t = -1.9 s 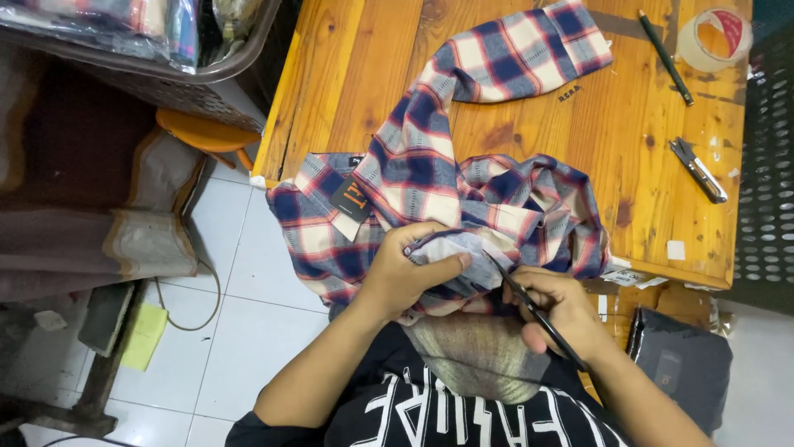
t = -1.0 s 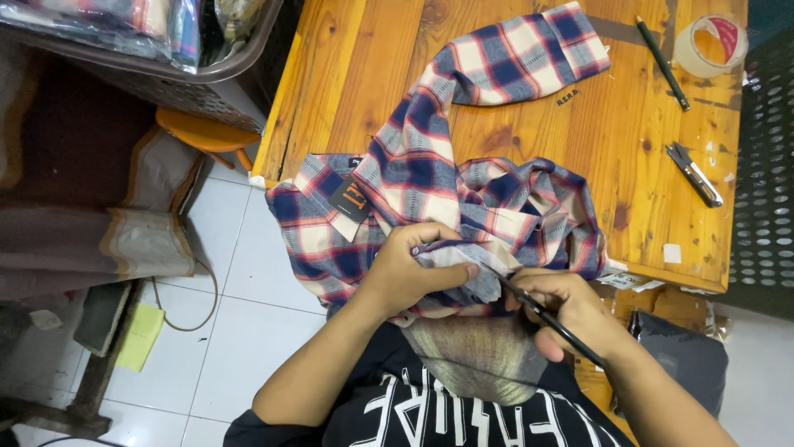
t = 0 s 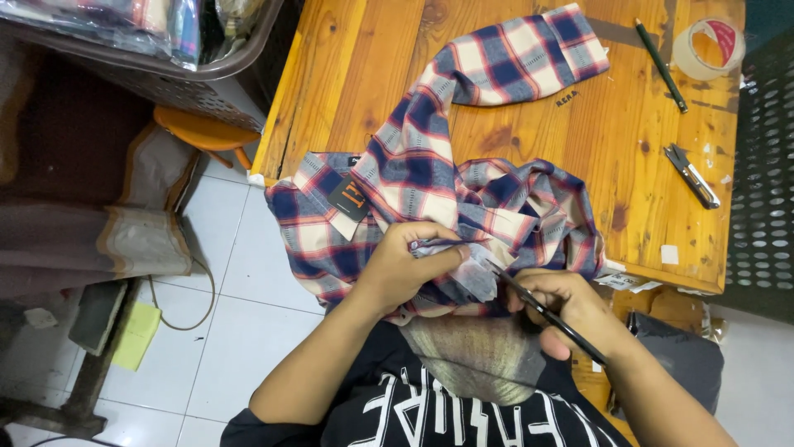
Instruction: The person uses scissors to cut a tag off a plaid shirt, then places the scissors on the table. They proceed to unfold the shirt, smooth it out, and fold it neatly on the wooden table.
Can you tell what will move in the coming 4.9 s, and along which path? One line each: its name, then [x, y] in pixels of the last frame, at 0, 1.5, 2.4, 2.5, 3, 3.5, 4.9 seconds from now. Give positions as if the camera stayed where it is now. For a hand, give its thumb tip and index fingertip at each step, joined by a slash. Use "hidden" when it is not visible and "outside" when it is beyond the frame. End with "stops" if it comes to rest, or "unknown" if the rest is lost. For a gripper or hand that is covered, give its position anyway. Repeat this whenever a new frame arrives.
left hand: [465, 258]/[468, 250] [468, 254]/[458, 274] [467, 270]/[473, 274] [468, 296]/[471, 268] [471, 294]/[469, 257] [470, 291]/[468, 257] [463, 283]/[466, 257]
right hand: [558, 353]/[510, 311] [551, 360]/[532, 326] [544, 365]/[531, 326] [544, 360]/[533, 323] [548, 369]/[513, 319] [547, 371]/[514, 319] [529, 340]/[514, 313]

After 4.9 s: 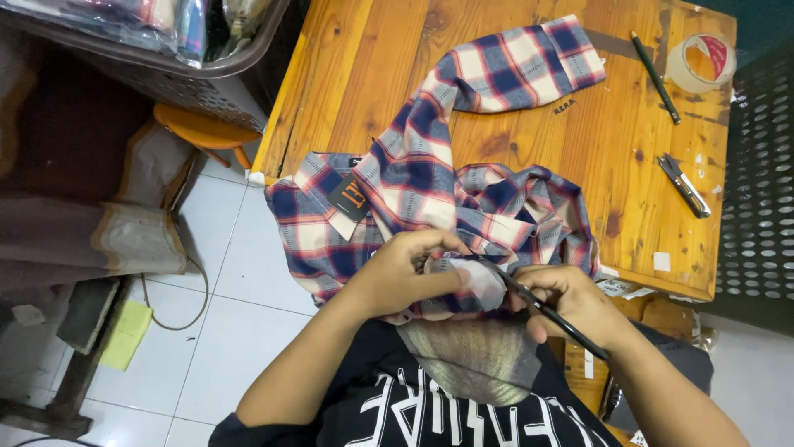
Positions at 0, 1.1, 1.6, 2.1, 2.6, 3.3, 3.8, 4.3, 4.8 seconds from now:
black scissors: [540, 308] [535, 310] [566, 331] [528, 250] [548, 228] [558, 227] [624, 297] [584, 320] [558, 305]
white fabric tag: [480, 281] [481, 291] [470, 286] [484, 296] [479, 290] [485, 284] [480, 274] stops
left hand: [462, 281]/[465, 256] [468, 295]/[468, 272] [455, 265]/[462, 257] [479, 285]/[476, 275] [471, 306]/[455, 297] [473, 296]/[466, 284] [473, 269]/[469, 265] [474, 262]/[465, 261] [476, 269]/[466, 270]
right hand: [526, 339]/[511, 313] [535, 343]/[511, 318] [575, 414]/[529, 324] [478, 277]/[511, 252] [488, 262]/[536, 228] [495, 253]/[544, 230] [629, 373]/[591, 226] [598, 360]/[535, 311] [551, 344]/[507, 293]

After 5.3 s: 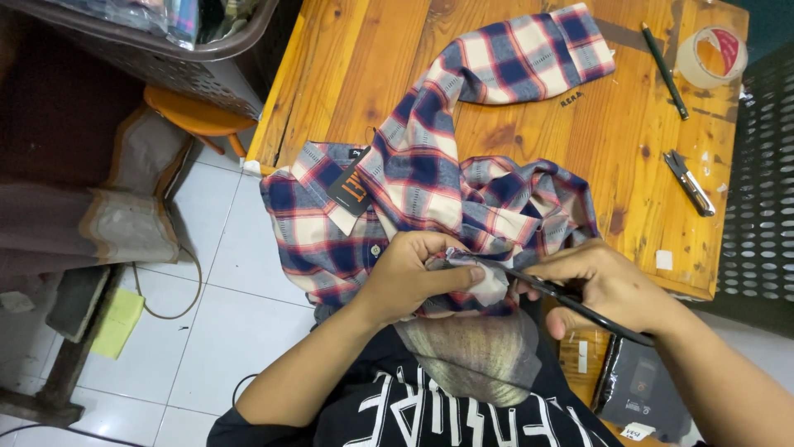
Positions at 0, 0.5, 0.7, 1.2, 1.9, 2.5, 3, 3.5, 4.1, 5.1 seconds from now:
black scissors: [564, 299] [560, 296] [558, 296] [553, 294] [545, 292] [530, 288] [527, 286] [533, 286] [536, 285] [526, 284]
white fabric tag: [489, 281] [490, 286] [491, 289] [490, 295] [490, 300] [490, 307] [490, 307] [496, 303] [496, 301] [498, 308]
left hand: [481, 272]/[477, 275] [485, 282]/[483, 276] [486, 285]/[483, 280] [487, 288]/[478, 289] [488, 292]/[483, 289] [491, 308]/[485, 299] [490, 303]/[481, 301] [490, 299]/[483, 282] [479, 296]/[487, 286] [504, 303]/[491, 292]
right hand: [534, 337]/[517, 293] [561, 354]/[523, 299] [563, 352]/[518, 300] [542, 350]/[521, 300] [543, 362]/[512, 294] [505, 343]/[505, 278] [505, 329]/[508, 275] [501, 313]/[520, 273] [541, 292]/[527, 273] [499, 316]/[510, 274]

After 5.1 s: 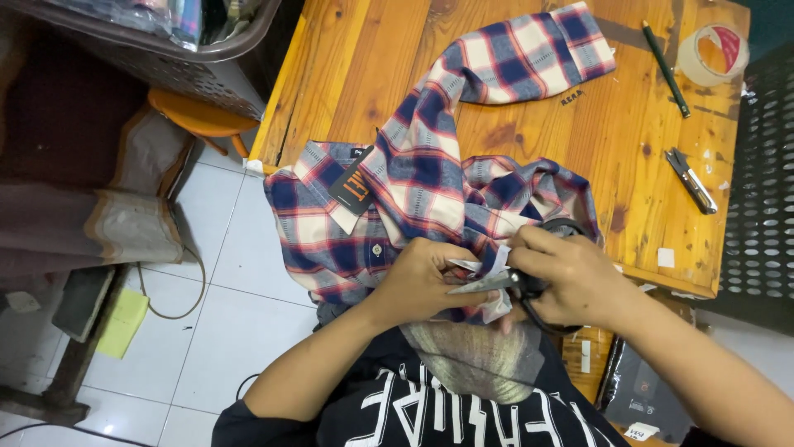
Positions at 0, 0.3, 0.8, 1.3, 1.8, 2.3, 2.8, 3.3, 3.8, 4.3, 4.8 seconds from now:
black scissors: [524, 281] [515, 284] [511, 285] [533, 264] [504, 218] [550, 208] [735, 29] [505, 272] [539, 230] [504, 219] [505, 241]
white fabric tag: [495, 304] [492, 305] [491, 307] [492, 297] [481, 307] [442, 299] [442, 288] [427, 280] [437, 284] [428, 267] [411, 256]
left hand: [501, 298]/[489, 288] [493, 300]/[480, 289] [493, 294]/[471, 291] [494, 303]/[491, 286] [478, 312]/[478, 281] [410, 295]/[410, 279] [415, 276]/[428, 267] [407, 269]/[405, 264] [397, 282]/[397, 292] [444, 272]/[441, 287] [419, 245]/[414, 244]
right hand: [497, 312]/[508, 271] [514, 296]/[506, 270] [518, 290]/[494, 263] [510, 316]/[519, 260] [476, 235]/[490, 206] [518, 226]/[545, 214] outside [453, 304]/[492, 275] [481, 264]/[526, 239] [459, 245]/[499, 230] [460, 264]/[490, 250]

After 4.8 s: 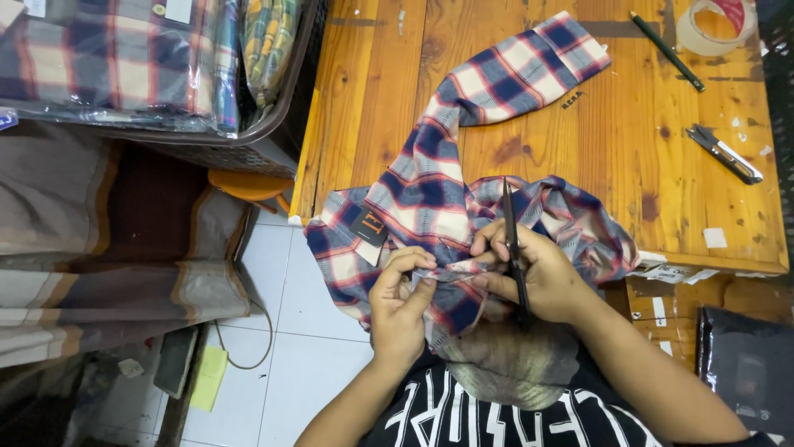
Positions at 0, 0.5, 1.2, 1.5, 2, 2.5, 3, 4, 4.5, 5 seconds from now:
plaid shirt: [449, 223] [451, 224] [454, 230] [453, 233] [446, 234] [435, 238] [437, 238] [442, 233] [434, 236] [430, 240]
black scissors: [514, 251] [516, 244] [532, 263] [526, 256] [510, 247] [448, 234] [485, 212] [502, 259] [504, 236] [504, 263]
white fabric tag: [428, 278] [428, 292] [411, 308] [409, 315] [415, 323] [414, 312] [415, 308] [393, 288] [389, 310] [390, 321]
left hand: [433, 267]/[429, 267] [465, 298]/[456, 277] [410, 300]/[422, 301] [405, 307]/[418, 306] [460, 316]/[453, 295] [448, 306]/[437, 291] [445, 301]/[438, 289] [415, 282]/[425, 268] [411, 319]/[420, 311] [437, 317]/[440, 300]
right hand: [475, 279]/[501, 262] [481, 265]/[506, 254] [491, 310]/[520, 279] [496, 293]/[520, 273] [462, 260]/[486, 242] [433, 253]/[443, 229] [449, 205]/[471, 189] [468, 285]/[452, 257] [474, 279]/[501, 249] [469, 292]/[494, 275]

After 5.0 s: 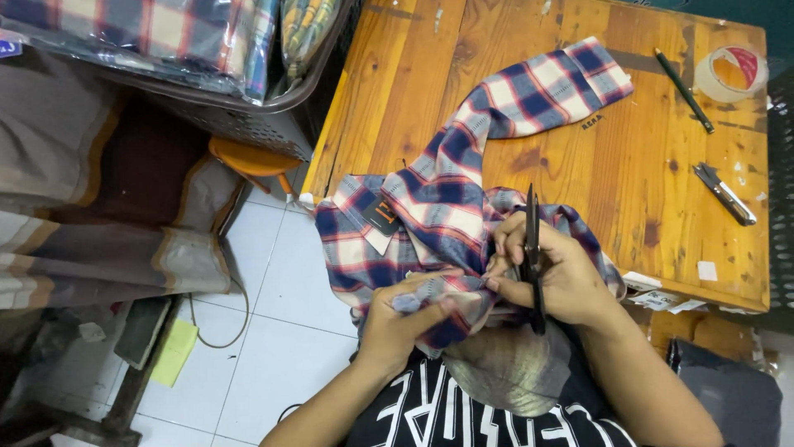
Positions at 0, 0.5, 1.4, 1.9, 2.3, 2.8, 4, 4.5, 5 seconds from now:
black scissors: [532, 257] [539, 284] [523, 285] [529, 286] [531, 286] [537, 286] [539, 289] [534, 291] [547, 287]
white fabric tag: [407, 302] [401, 280] [411, 287] [415, 286] [417, 282] [420, 283] [428, 286] [433, 290] [436, 294]
left hand: [455, 303]/[460, 287] [427, 278]/[427, 267] [464, 293]/[441, 281] [468, 289]/[447, 282] [478, 289]/[453, 279] [487, 285]/[457, 279] [488, 300]/[463, 286] [496, 306]/[466, 288] [485, 298]/[482, 285]
right hand: [492, 282]/[521, 267] [526, 344]/[506, 254] [512, 336]/[499, 269] [523, 343]/[500, 270] [514, 341]/[501, 267] [515, 331]/[504, 265] [520, 340]/[506, 275] [515, 346]/[499, 274] [529, 342]/[510, 276]

